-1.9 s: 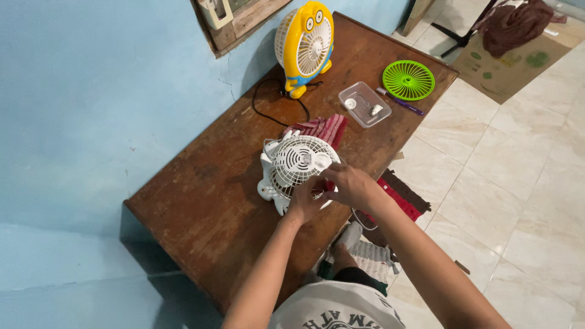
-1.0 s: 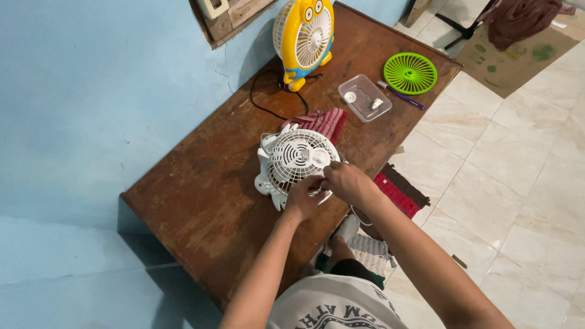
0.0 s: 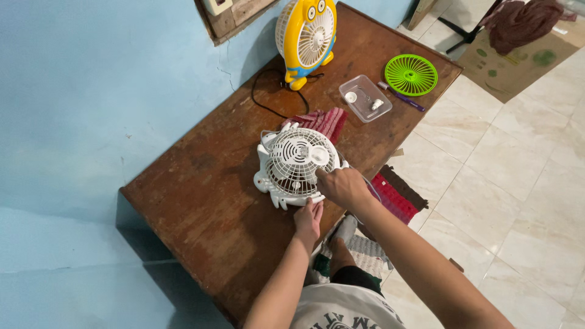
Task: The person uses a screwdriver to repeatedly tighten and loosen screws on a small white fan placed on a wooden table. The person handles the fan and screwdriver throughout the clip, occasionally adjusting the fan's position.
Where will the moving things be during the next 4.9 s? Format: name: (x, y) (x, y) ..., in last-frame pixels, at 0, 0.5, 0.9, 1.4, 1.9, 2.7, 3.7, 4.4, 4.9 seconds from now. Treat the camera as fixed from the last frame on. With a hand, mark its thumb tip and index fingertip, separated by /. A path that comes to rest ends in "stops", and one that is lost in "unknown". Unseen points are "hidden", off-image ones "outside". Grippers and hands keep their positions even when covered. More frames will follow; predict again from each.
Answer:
right hand: (319, 180)/(326, 178) (326, 190)/(322, 187) (321, 189)/(323, 189) (322, 191)/(316, 186) (322, 187)/(325, 185) (319, 190)/(320, 187) (325, 186)/(331, 189) (330, 188)/(329, 189) (328, 194)/(326, 190)

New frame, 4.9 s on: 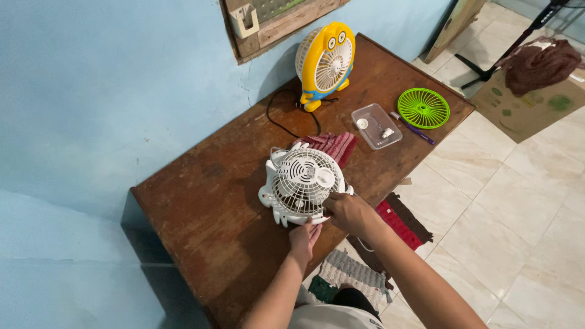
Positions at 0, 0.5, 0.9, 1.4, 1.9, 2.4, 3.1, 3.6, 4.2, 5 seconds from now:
right hand: (331, 216)/(329, 211) (325, 201)/(337, 210) (327, 216)/(328, 210) (334, 205)/(340, 211) (337, 217)/(338, 215) (330, 203)/(339, 208) (331, 211)/(333, 211) (332, 215)/(330, 212) (331, 213)/(325, 210) (336, 216)/(326, 209)

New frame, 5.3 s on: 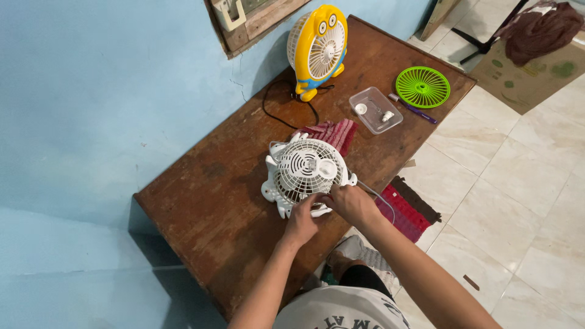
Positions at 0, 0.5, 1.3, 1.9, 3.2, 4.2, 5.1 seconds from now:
left hand: (328, 215)/(324, 199) (331, 207)/(333, 192) (334, 206)/(336, 197) (334, 209)/(335, 193) (335, 206)/(334, 191) (336, 206)/(339, 193) (315, 222)/(319, 220)
right hand: (324, 199)/(339, 198) (336, 200)/(330, 203) (328, 201)/(324, 199) (327, 201)/(324, 199) (329, 203)/(324, 201) (333, 202)/(328, 203) (320, 199)/(330, 195)

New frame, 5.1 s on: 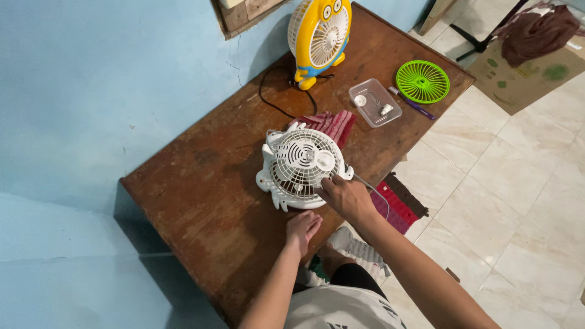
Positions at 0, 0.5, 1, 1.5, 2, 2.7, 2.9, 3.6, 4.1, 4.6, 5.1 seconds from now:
red and black screwdriver: (324, 191) (327, 194) (324, 192) (323, 194) (322, 189) (323, 193) (325, 190) (324, 194) (354, 177) (357, 140) (347, 112)
left hand: (310, 214)/(314, 213) (309, 206)/(309, 205) (310, 205)/(311, 204) (310, 204)/(311, 202) (314, 202)/(318, 201) (314, 202)/(317, 201) (313, 202)/(316, 200) (311, 204)/(314, 203) (340, 198)/(347, 195) (365, 134)/(364, 129) (356, 110)/(354, 106)
right hand: (319, 191)/(328, 188) (327, 199)/(332, 195) (326, 199)/(322, 189) (329, 199)/(330, 199) (330, 193)/(326, 187) (331, 196)/(332, 196) (327, 189)/(335, 188) (332, 196)/(328, 194) (374, 168)/(376, 182) (390, 155)/(386, 159) (378, 109)/(374, 104)

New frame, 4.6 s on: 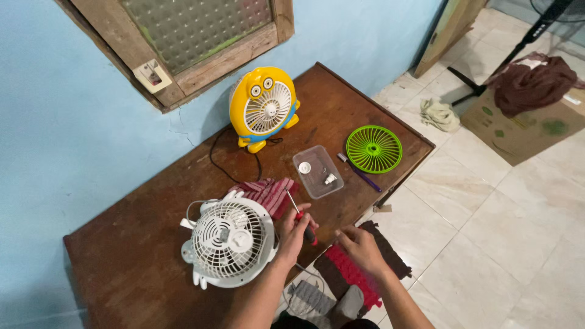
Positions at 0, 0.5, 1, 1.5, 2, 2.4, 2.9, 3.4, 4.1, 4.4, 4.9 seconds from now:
red and black screwdriver: (301, 218) (297, 184) (296, 171) (298, 169) (329, 175) (338, 183) (334, 222) (272, 293) outside (239, 321) (230, 314)
small metal screw: hidden hidden hidden hidden (348, 176) (356, 180) (351, 216) (294, 258) (260, 302) (261, 292) (249, 278)
left hand: (308, 213)/(310, 205) (306, 183)/(306, 176) (304, 168)/(307, 166) (306, 168)/(308, 166) (344, 176)/(344, 174) (348, 180)/(351, 183) (347, 216)/(347, 217) (276, 292)/(284, 277) outside/(242, 320) (240, 326)/(243, 310) (232, 311)/(237, 302)
right hand: (339, 233)/(339, 234) (336, 178)/(333, 171) (334, 175)/(334, 177) (333, 171)/(333, 166) (351, 177)/(349, 178) (359, 186)/(356, 177) (359, 218)/(357, 214) (303, 259)/(298, 256) (265, 298)/(261, 298) (269, 290)/(264, 285) (258, 286)/(251, 269)

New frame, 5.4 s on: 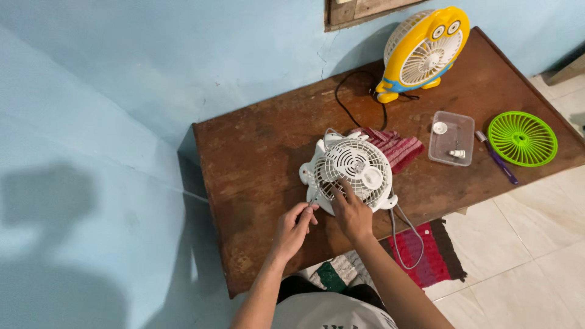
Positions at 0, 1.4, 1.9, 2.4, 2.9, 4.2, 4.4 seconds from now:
small white fan: (350, 175) (364, 176) stops
red and black screwdriver: (305, 212) (388, 220) (383, 225) (380, 220) (368, 206) (355, 198) (356, 200)
left hand: (311, 208)/(318, 207) (363, 219)/(367, 216) (335, 212)/(337, 214) (342, 212)/(343, 215) (342, 211)/(341, 215) (342, 208)/(344, 210) (342, 208)/(345, 209)
right hand: (335, 202)/(333, 187) (392, 234)/(401, 224) (395, 228)/(399, 226) (386, 223)/(394, 221) (360, 212)/(367, 200) (353, 201)/(356, 196) (357, 209)/(352, 202)

